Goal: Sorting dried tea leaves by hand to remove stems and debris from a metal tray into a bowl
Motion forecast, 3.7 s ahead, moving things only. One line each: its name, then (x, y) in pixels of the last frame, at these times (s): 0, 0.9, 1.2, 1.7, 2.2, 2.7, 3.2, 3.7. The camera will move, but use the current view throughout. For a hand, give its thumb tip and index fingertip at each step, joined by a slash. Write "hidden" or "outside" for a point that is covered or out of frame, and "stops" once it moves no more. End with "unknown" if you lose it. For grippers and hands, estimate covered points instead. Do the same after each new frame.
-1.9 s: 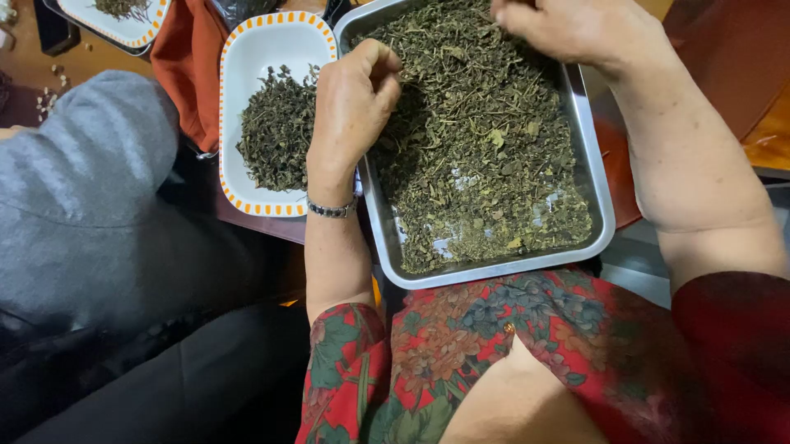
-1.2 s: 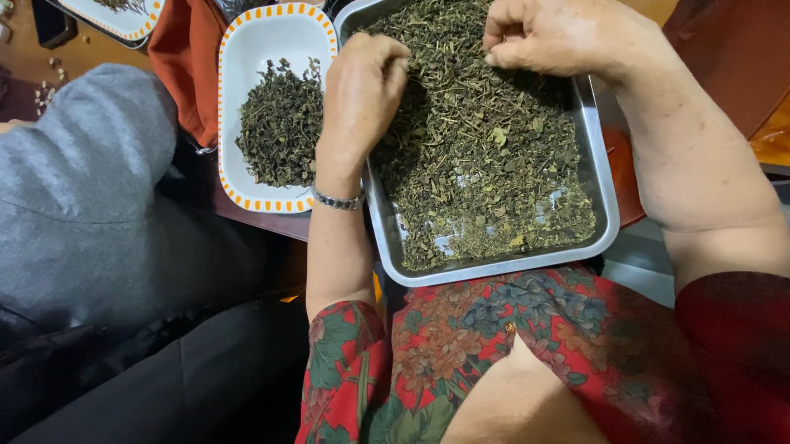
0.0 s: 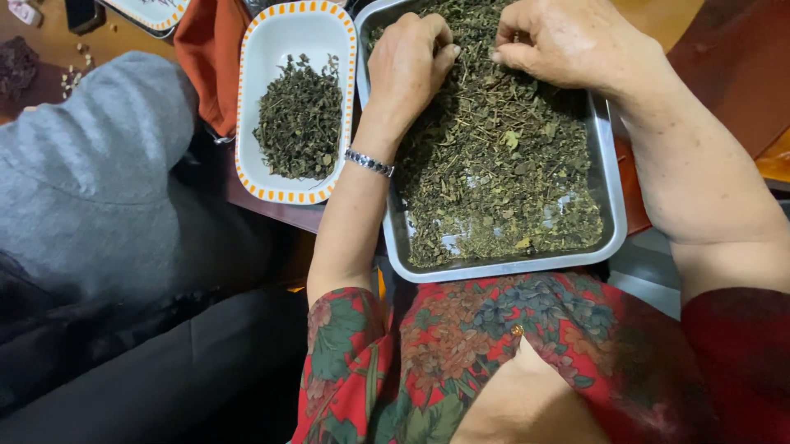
small bunch of thin tea stems: hidden hidden hidden (486, 83) (517, 55) (527, 67) (538, 80) (516, 70)
left hand: (454, 50)/(445, 47) (461, 42)/(452, 48) (466, 35)/(456, 58) (478, 72)/(468, 85) (442, 63)/(456, 52) (437, 63)/(452, 47) (437, 61)/(449, 44) (443, 64)/(453, 53)
right hand: (500, 57)/(506, 51) (492, 97)/(491, 82) (498, 110)/(517, 58) (490, 91)/(513, 84) (486, 34)/(515, 45) (480, 81)/(483, 80) (477, 33)/(483, 54) (468, 35)/(496, 56)

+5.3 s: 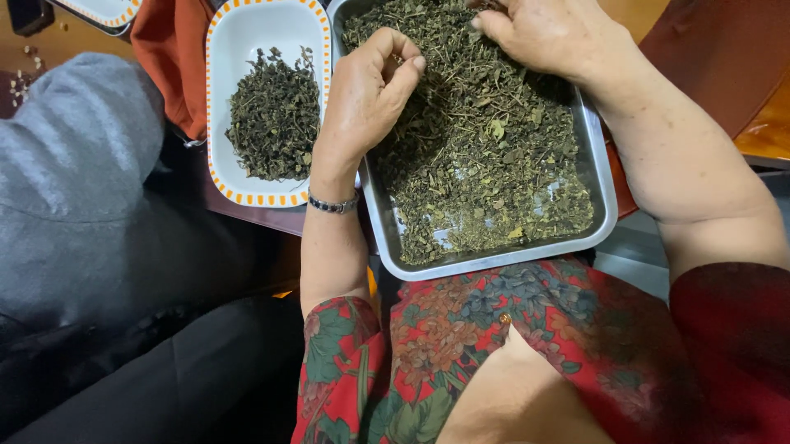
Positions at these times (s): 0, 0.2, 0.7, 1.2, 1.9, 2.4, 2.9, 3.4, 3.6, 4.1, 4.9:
small bunch of thin tea stems: hidden (488, 24) (478, 41) (492, 28) hidden hidden hidden hidden hidden hidden hidden
left hand: (420, 61)/(415, 71) (425, 63)/(418, 73) (432, 60)/(428, 74) (415, 37)/(417, 50) (413, 42)/(424, 61) (369, 42)/(372, 43) (383, 37)/(395, 29) (459, 196)/(474, 174) (456, 162)/(477, 128) (401, 83)/(407, 48) (408, 83)/(409, 62)
right hand: (473, 23)/(493, 19) (451, 45)/(439, 37) (433, 61)/(443, 56) (448, 49)/(461, 50) (472, 88)/(487, 87) (479, 46)/(516, 47) (457, 72)/(456, 65) (483, 134)/(477, 126) (492, 87)/(495, 32) (492, 42)/(492, 40) (464, 67)/(466, 59)

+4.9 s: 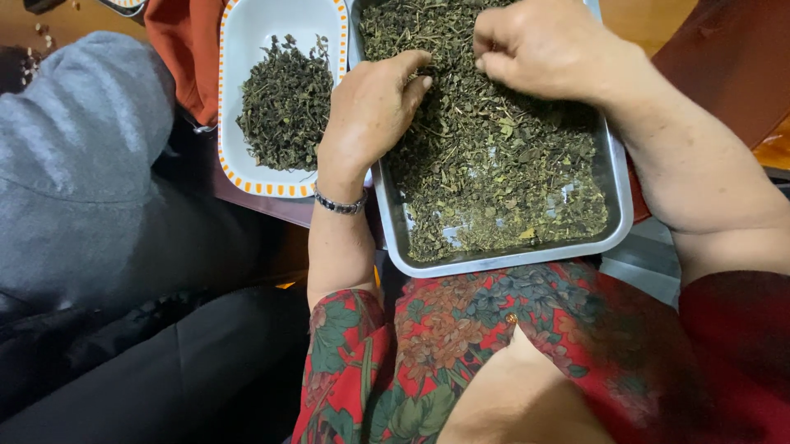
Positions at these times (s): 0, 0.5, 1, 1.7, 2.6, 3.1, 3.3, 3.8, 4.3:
small bunch of thin tea stems: hidden (540, 39) hidden hidden (527, 51) hidden hidden hidden hidden
left hand: (426, 80)/(428, 58) (424, 89)/(413, 83) (435, 105)/(433, 98) (424, 75)/(420, 53) (451, 156)/(446, 154) (453, 68)/(440, 81) (443, 45)/(433, 66) (423, 57)/(418, 49) (428, 37)/(434, 25)
right hand: (484, 66)/(486, 57) (501, 14)/(497, 10) (468, 92)/(449, 106) (459, 129)/(459, 118) (471, 13)/(504, 48) (507, 16)/(517, 37) (488, 41)/(474, 50) outside/(508, 2) (515, 11)/(548, 21)

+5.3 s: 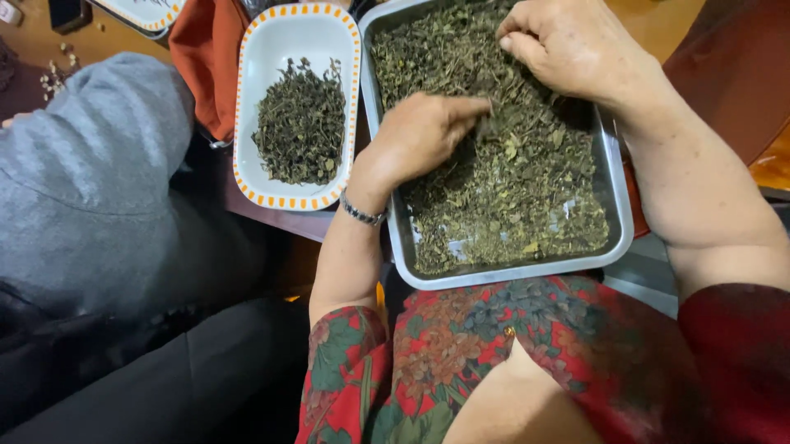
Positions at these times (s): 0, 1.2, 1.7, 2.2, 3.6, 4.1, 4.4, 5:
small bunch of thin tea stems: hidden hidden (519, 48) hidden (531, 80) hidden hidden hidden
left hand: (469, 121)/(493, 102) (412, 76)/(410, 85) (454, 90)/(456, 79) (454, 102)/(456, 88) (473, 115)/(479, 95) (463, 105)/(466, 100) (452, 103)/(458, 92) (462, 111)/(466, 101)
right hand: (506, 40)/(501, 40) (458, 45)/(465, 42) (498, 68)/(504, 70) (495, 107)/(491, 93) (507, 72)/(495, 69) (504, 97)/(505, 105) (491, 115)/(488, 108) (493, 73)/(503, 80)

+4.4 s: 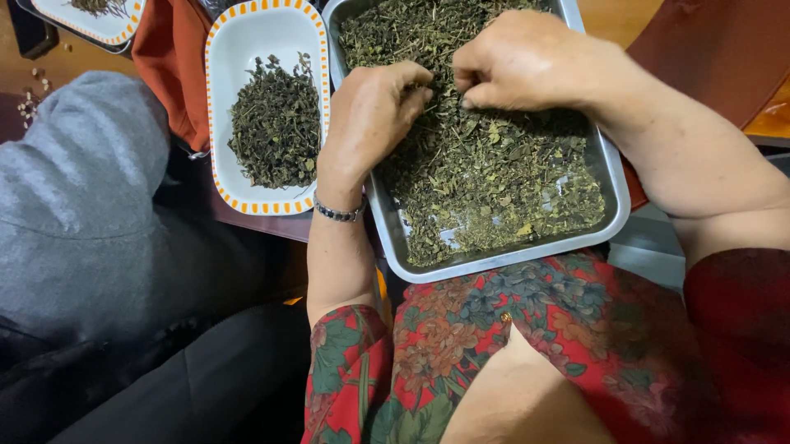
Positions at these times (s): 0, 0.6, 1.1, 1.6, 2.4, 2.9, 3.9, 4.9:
left hand: (426, 93)/(432, 80) (438, 100)/(442, 89) (439, 94)/(443, 91) (460, 79)/(451, 78) (427, 29)/(422, 45) (417, 28)/(407, 19) (436, 84)/(436, 75) (451, 61)/(452, 63)
right hand: (471, 100)/(467, 92) (467, 55)/(478, 62) (467, 32)/(501, 41) (469, 110)/(488, 84) (475, 37)/(473, 35) (456, 65)/(465, 58) (458, 69)/(466, 65) (491, 64)/(494, 54)

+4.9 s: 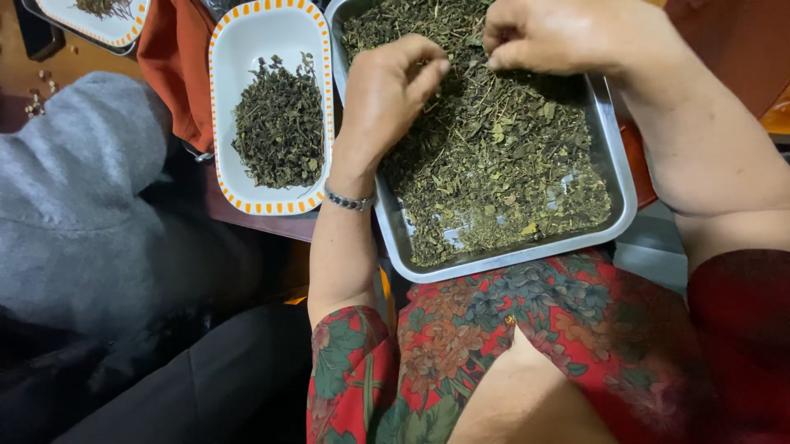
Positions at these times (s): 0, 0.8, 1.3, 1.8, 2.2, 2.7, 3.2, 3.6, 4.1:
left hand: (449, 64)/(450, 66) (421, 57)/(432, 50) (430, 84)/(425, 80) (426, 79)/(431, 66) (417, 70)/(418, 65) (416, 74)/(422, 86) (370, 82)/(365, 100) (369, 101)/(368, 109) (380, 76)/(368, 78)
right hand: (490, 67)/(493, 57) (477, 25)/(477, 34) (464, 80)/(463, 73) (457, 77)/(461, 65) (455, 60)/(459, 59) (471, 11)/(478, 25) (457, 134)/(440, 140) (464, 110)/(445, 82) (494, 18)/(504, 14)

